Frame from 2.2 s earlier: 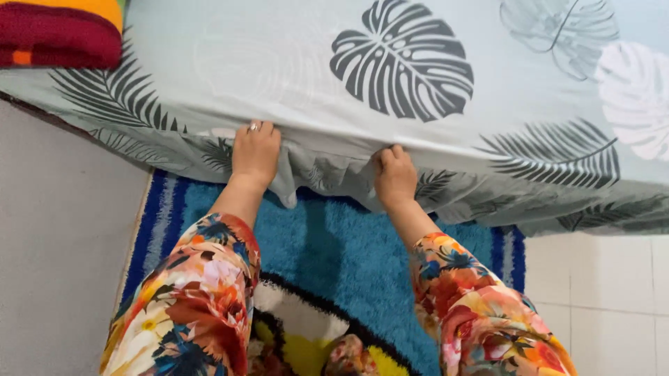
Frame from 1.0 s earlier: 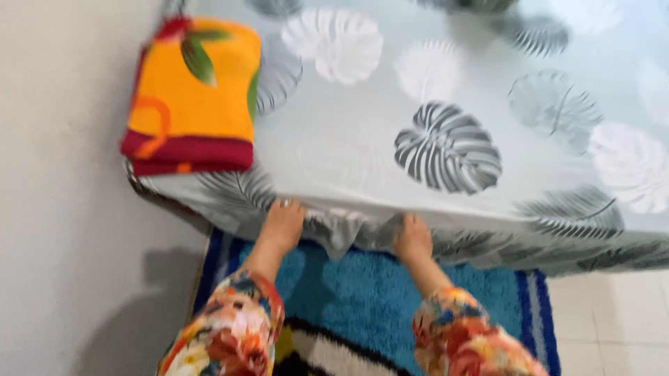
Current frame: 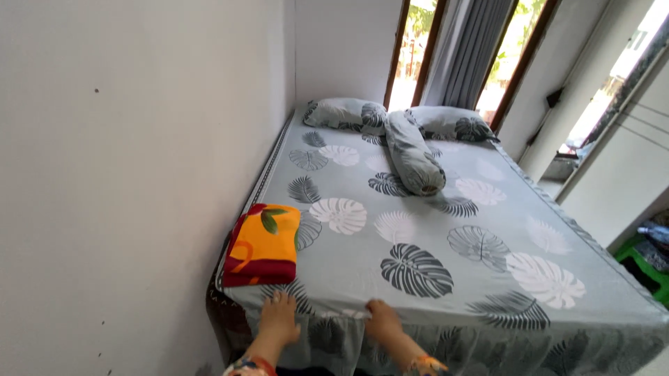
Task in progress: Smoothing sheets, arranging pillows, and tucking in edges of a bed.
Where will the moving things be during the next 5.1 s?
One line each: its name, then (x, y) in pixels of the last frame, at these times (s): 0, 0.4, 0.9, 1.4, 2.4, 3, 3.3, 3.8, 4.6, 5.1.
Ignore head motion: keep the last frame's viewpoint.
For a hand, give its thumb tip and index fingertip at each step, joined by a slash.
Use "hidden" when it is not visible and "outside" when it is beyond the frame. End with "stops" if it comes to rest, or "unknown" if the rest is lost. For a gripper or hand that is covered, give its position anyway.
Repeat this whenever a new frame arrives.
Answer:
grey leaf-print bed sheet: (402, 219) (402, 219) (402, 219) (402, 219) (402, 219) (396, 214) (393, 211) (393, 212) (386, 214) (386, 219)
left hand: (297, 329)/(289, 299) (293, 316)/(285, 282) (308, 286)/(300, 256) (327, 268)/(317, 246) (302, 271)/(296, 246) (307, 263)/(301, 243) (298, 259)/(296, 237) (300, 259)/(296, 242) (349, 248)/(340, 232) (348, 250)/(341, 233)
right hand: (368, 319)/(368, 307) (366, 309)/(367, 299) (358, 281)/(363, 268) (362, 268)/(369, 251) (353, 273)/(359, 256) (309, 277)/(312, 260) (310, 258)/(312, 247) (323, 253)/(331, 242) (379, 237)/(390, 230) (405, 246)/(416, 237)

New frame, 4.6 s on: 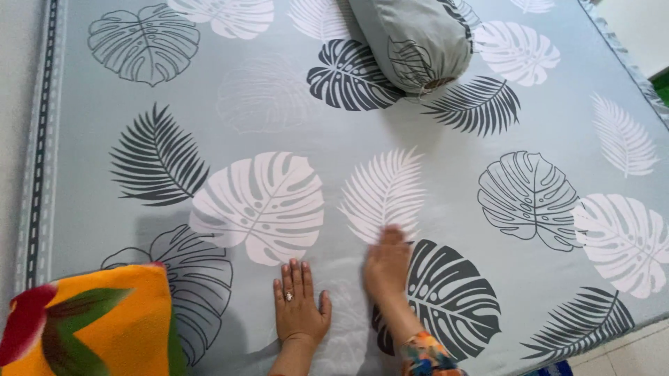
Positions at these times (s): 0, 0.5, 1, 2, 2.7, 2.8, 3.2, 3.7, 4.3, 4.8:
grey leaf-print bed sheet: (366, 162) (367, 169) (369, 170) (364, 178) (371, 186) (370, 188) (372, 185) (376, 166) (384, 159) (431, 162)
left hand: (325, 292)/(303, 263) (324, 295)/(305, 265) (359, 289)/(336, 261) (392, 294)/(376, 262) (320, 354)/(298, 323) (296, 362)/(272, 334) outside/(239, 348) (311, 330)/(280, 307) (417, 281)/(391, 255) (538, 270)/(508, 238)
right hand: (372, 246)/(389, 225) (416, 252)/(432, 229) (381, 264)/(394, 238) (408, 287)/(415, 258) (419, 305)/(440, 285) (371, 316)/(390, 289) (294, 359)/(288, 324) (329, 306)/(331, 273) (466, 241)/(469, 218) (597, 238)/(607, 215)

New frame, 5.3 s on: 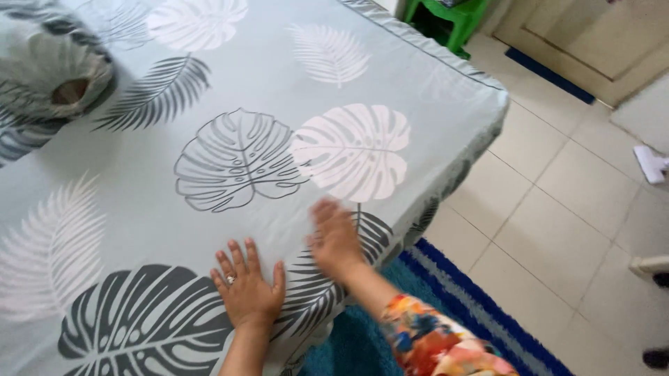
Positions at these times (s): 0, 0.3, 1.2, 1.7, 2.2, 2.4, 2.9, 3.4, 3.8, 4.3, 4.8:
grey leaf-print bed sheet: (193, 162) (229, 148) (271, 126) (242, 108) (231, 79) (243, 71) (263, 62) (266, 64) (264, 68) stops
left hand: (279, 263)/(246, 238) (276, 263)/(245, 238) (298, 267)/(274, 246) (284, 268)/(261, 252) (293, 229)/(265, 214) (315, 183)/(284, 167) (383, 129)/(369, 106) stops
right hand: (311, 234)/(315, 202) (312, 226)/(310, 196) (374, 166)/(373, 144) (400, 151)/(407, 127) (396, 147)/(403, 122) (400, 153)/(408, 128) (396, 149)/(400, 122) (433, 88)/(441, 70) (353, 93)/(344, 75) (434, 61)/(440, 45) (474, 81)/(489, 69)

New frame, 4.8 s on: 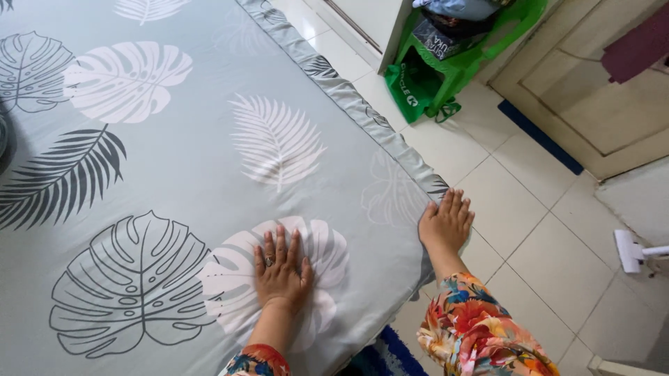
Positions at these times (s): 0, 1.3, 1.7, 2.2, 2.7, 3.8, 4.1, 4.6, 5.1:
grey leaf-print bed sheet: (172, 178) outside outside outside outside (26, 183) (49, 176) (50, 171) (74, 175)
left hand: (305, 262)/(294, 229) outside/(276, 338) outside/(117, 350) outside outside (142, 236)/(108, 215) (156, 235)/(130, 217) (175, 243)/(144, 221) (214, 240)/(185, 212)
right hand: (432, 203)/(453, 189) (388, 296)/(408, 278) (289, 312)/(311, 282) (147, 292)/(175, 246) (104, 247)/(126, 205) (141, 210)/(140, 179) (249, 154)/(254, 128) (315, 150)/(332, 130) (258, 149)/(259, 126)

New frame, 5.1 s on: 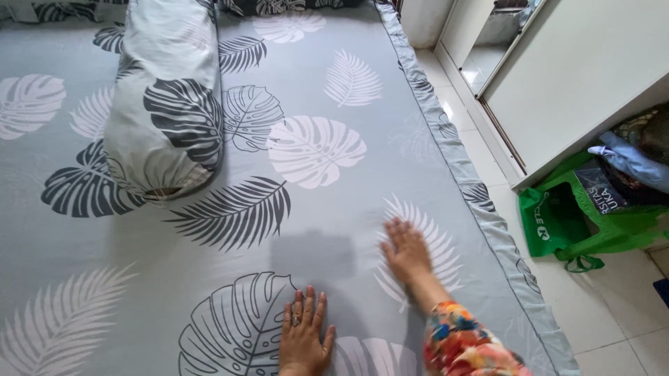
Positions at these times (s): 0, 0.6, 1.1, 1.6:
grey leaf-print bed sheet: (235, 214) (234, 220) (176, 225) (161, 247)
left hand: (332, 326)/(320, 294) (330, 345)/(319, 312) outside unknown
right hand: (383, 243)/(388, 220) (493, 284)/(512, 266) (497, 355)/(522, 339) (394, 359)/(403, 346)

